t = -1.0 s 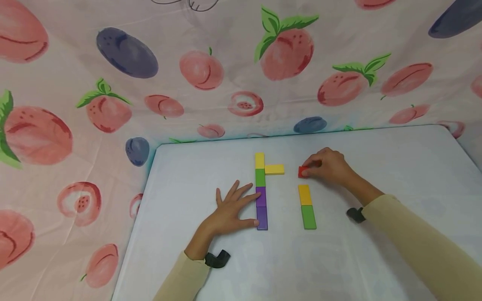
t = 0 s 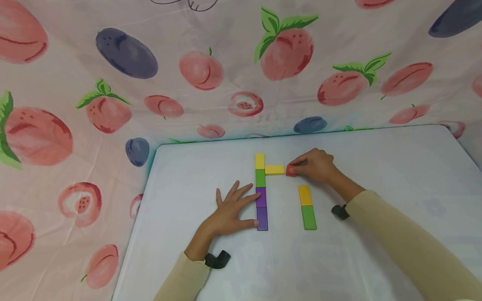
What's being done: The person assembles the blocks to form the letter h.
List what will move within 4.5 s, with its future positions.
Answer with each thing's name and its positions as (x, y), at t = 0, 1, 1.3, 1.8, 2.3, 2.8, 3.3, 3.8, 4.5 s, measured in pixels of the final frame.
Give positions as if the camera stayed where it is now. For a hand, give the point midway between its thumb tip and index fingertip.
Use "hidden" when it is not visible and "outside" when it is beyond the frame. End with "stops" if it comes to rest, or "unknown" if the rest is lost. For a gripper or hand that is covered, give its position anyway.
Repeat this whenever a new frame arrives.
right hand: (291, 167) (291, 167) (292, 168) (292, 170) (291, 170) (292, 170) (292, 170) (303, 155) (321, 157)

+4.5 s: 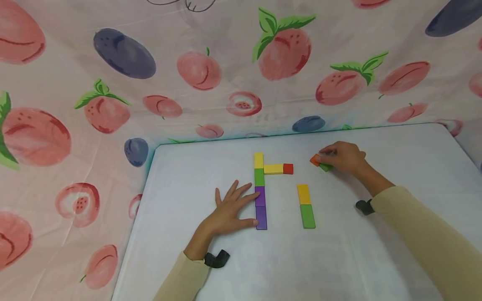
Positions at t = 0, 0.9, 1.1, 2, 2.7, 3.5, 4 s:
small orange square block: (316, 160) (315, 160) (314, 161) (303, 167) stops
right hand: (319, 156) (316, 160) (314, 159) (303, 165) (300, 167) stops

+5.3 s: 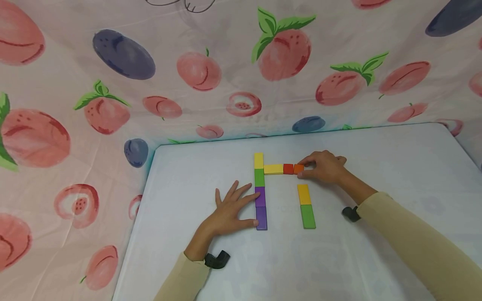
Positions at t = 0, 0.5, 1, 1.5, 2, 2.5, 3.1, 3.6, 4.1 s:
small green square block: hidden hidden (326, 166) (326, 165) (327, 166) (327, 168) (321, 169) (312, 172) (306, 176)
right hand: (300, 170) (305, 165) (324, 158) (329, 163) (329, 166) (328, 169) (323, 169) (314, 171) (310, 174)

